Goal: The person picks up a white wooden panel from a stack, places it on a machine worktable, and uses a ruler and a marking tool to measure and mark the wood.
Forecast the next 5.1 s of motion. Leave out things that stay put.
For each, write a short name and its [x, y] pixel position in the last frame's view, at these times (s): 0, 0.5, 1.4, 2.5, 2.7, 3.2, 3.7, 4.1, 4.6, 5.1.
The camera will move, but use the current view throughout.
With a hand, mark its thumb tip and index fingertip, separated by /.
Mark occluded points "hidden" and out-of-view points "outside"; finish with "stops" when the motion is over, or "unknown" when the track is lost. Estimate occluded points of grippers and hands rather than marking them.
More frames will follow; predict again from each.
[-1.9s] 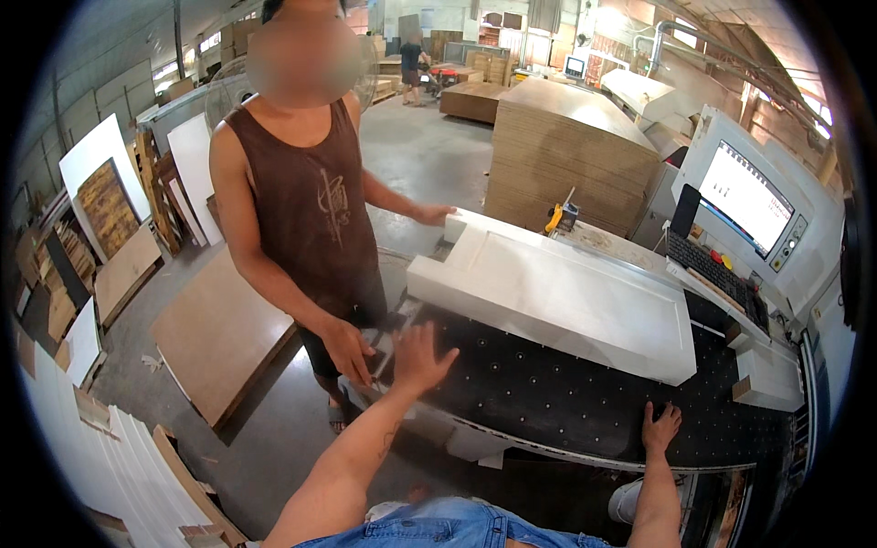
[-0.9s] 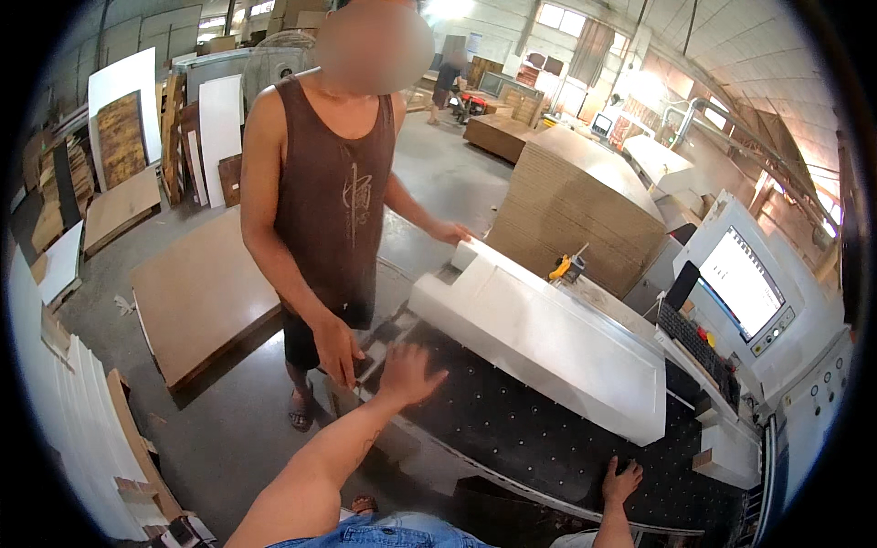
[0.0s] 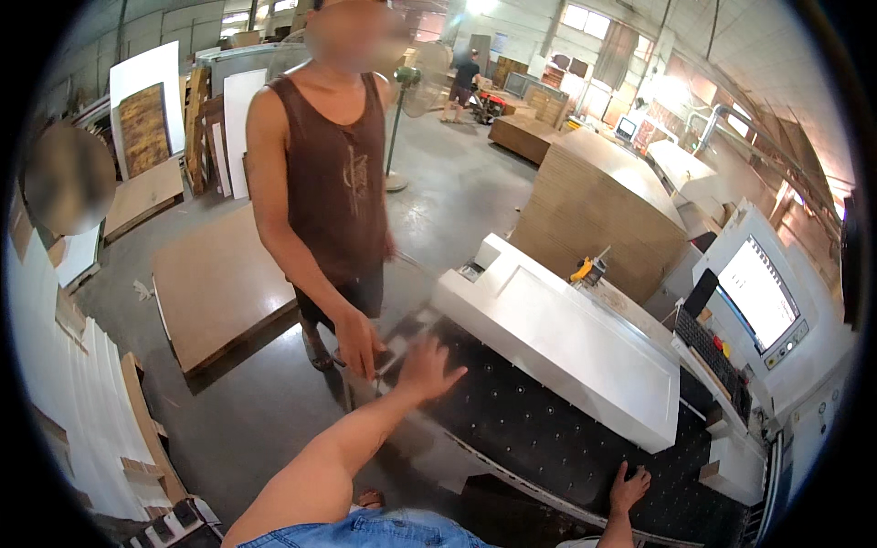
white wooden cabinet panel: [570, 336] [570, 336] [597, 353] [456, 333] [426, 316] [381, 291] [314, 257] [243, 207] [213, 185] [208, 171]
left hand: [463, 372]/[444, 348] [461, 365]/[444, 339] [431, 277]/[428, 281] [351, 257]/[347, 281] [339, 245]/[337, 265] [326, 232]/[318, 256] [275, 224]/[277, 248] [204, 201]/[208, 214] [156, 215]/[158, 228] [151, 203]/[154, 218]
right hand: [626, 464]/[642, 470] [631, 467]/[645, 471] [671, 407]/[662, 423] [608, 371]/[604, 398] [592, 372]/[587, 400] [570, 367]/[552, 377] [465, 244]/[458, 263] [362, 168]/[362, 188] [295, 149]/[297, 163] [264, 156]/[273, 166]

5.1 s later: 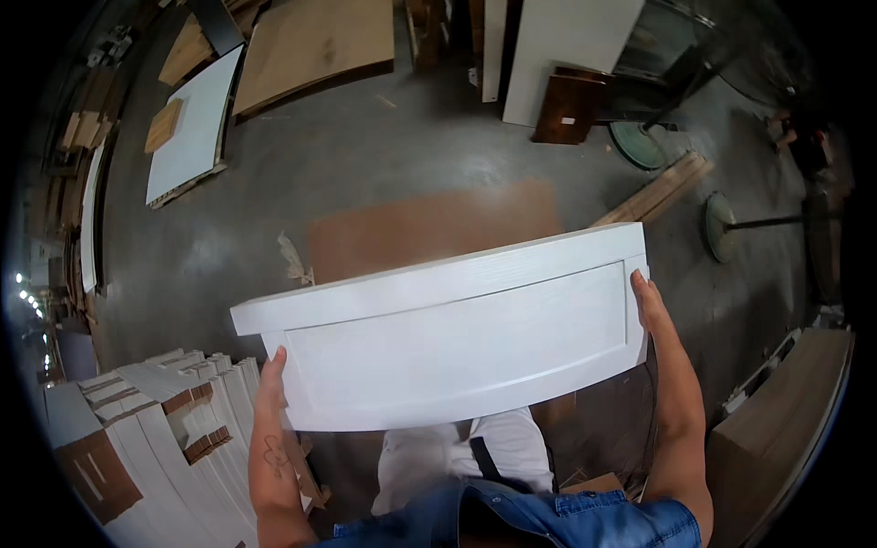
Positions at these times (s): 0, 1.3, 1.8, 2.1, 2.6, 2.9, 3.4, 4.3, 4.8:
white wooden cabinet panel: [459, 336] [429, 236] [436, 242] [435, 230] [436, 232] [433, 233] [433, 236] stops
left hand: [280, 345]/[296, 343] [335, 239]/[339, 241] [335, 242]/[338, 248] [328, 248]/[329, 256] [331, 244]/[334, 252] [335, 247]/[331, 259] [340, 246]/[337, 252] [336, 279]/[323, 267] [329, 290]/[328, 265]
right hand: [631, 272]/[629, 277] [521, 207]/[529, 217] [561, 228]/[574, 230] [523, 235]/[531, 244] [523, 235]/[531, 244] [524, 233]/[535, 243] [532, 237]/[544, 245] [531, 260]/[538, 249] [547, 264]/[550, 254]

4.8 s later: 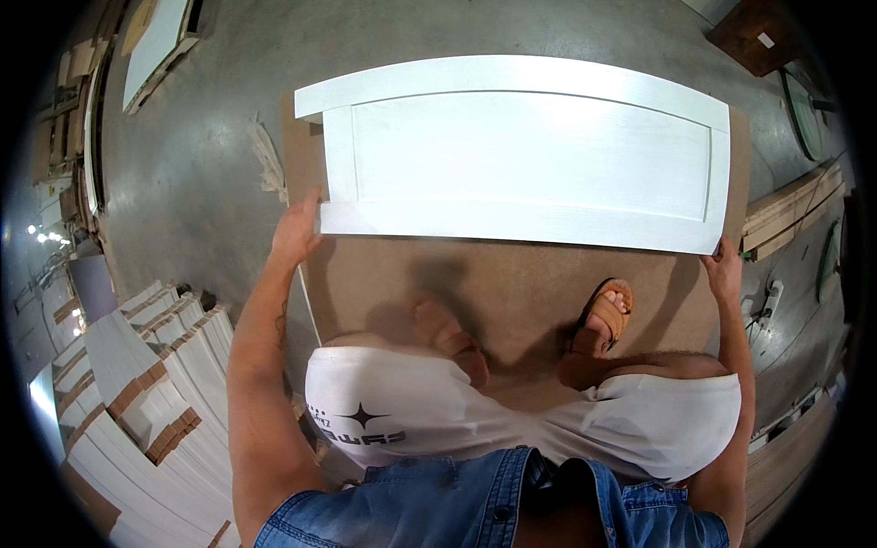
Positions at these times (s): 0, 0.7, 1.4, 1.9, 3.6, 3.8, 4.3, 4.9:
white wooden cabinet panel: [528, 151] [521, 151] [518, 149] [493, 149] [431, 138] [434, 139] [502, 125] [576, 136]
left hand: [318, 235]/[315, 189] [317, 229]/[321, 188] [324, 238]/[305, 192] [328, 224]/[310, 189] [332, 220]/[329, 199] [330, 222]/[323, 193] [314, 232]/[321, 227] [315, 222]/[329, 221]
right hand: [707, 256]/[715, 243] [699, 249]/[714, 234] [702, 258]/[713, 237] [751, 272]/[760, 252] [740, 242]/[753, 228] [739, 247]/[751, 230] [712, 230]/[714, 231] [702, 221]/[695, 230]

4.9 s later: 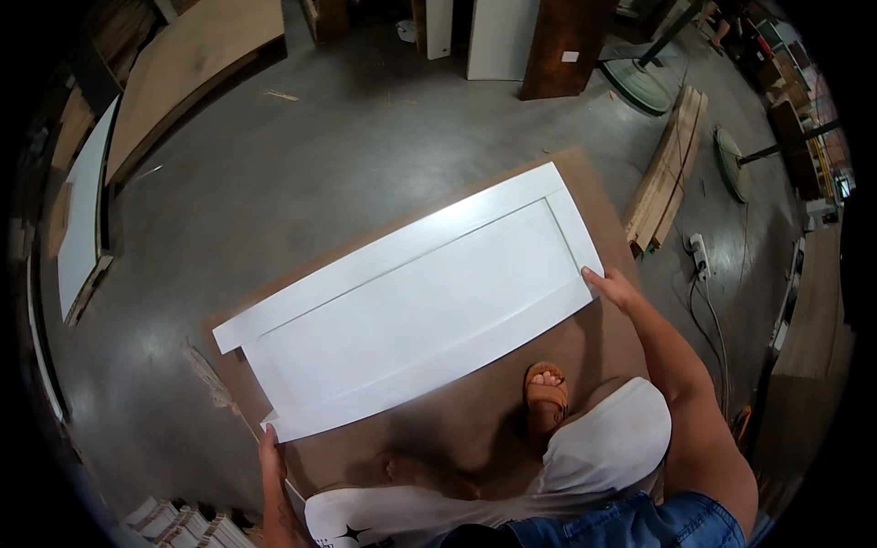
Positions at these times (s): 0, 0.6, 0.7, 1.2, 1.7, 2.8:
white wooden cabinet panel: [414, 301] [404, 309] [408, 307] [429, 301] [453, 301] [472, 497]
left hand: [265, 425]/[277, 420] [268, 427]/[279, 425] [269, 426]/[279, 424] [265, 425]/[275, 420] [256, 441]/[270, 439] unknown
right hand: [582, 270]/[585, 276] [584, 274]/[588, 280] [587, 275]/[591, 283] [584, 277]/[588, 284] [599, 284]/[603, 290] [690, 497]/[695, 464]

